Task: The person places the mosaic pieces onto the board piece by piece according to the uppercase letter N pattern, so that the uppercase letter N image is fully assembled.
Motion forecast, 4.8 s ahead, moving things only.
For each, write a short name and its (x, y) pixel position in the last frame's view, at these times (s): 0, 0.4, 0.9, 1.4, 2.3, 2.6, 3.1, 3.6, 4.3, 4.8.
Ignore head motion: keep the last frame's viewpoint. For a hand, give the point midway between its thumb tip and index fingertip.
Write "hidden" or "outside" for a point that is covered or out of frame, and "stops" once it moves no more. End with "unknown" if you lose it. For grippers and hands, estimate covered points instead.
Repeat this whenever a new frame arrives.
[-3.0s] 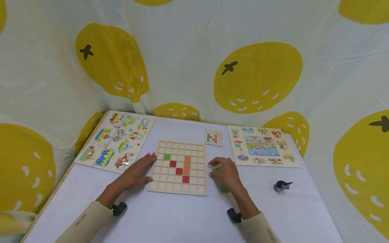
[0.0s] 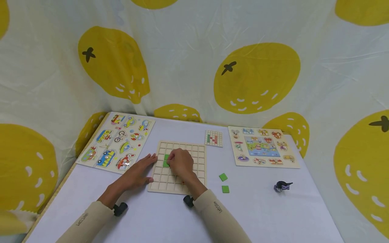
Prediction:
green square tile: (223, 177) (223, 177) (223, 177) (223, 177) (223, 177) (223, 178) (213, 175) (193, 173) (172, 172) (165, 170)
right hand: (171, 163) (171, 163) (183, 163) (199, 170) (225, 177) (225, 178) (218, 175) (199, 173) (177, 171) (170, 169)

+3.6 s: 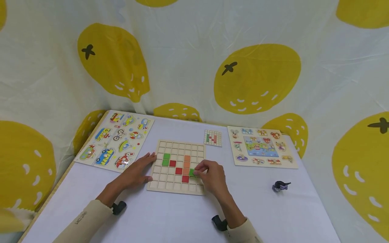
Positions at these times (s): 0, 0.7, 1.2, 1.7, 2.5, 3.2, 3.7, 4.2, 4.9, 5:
green square tile: (193, 173) (171, 171) (165, 169) stops
green square tile: (224, 188) (224, 188) (224, 188) (224, 188) (224, 188) (224, 188) (224, 188) (219, 187) (199, 180) (197, 180)
right hand: (198, 172) (176, 170) (169, 168) (169, 169) (188, 173) (220, 183) (228, 188) (224, 189) (205, 180) (203, 179)

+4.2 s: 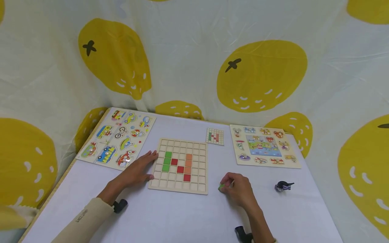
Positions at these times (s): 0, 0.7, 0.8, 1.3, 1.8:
green square tile: (221, 187) (201, 180) (199, 179) (183, 177) (168, 175)
right hand: (226, 188) (207, 179) (204, 179) (189, 176) (173, 173)

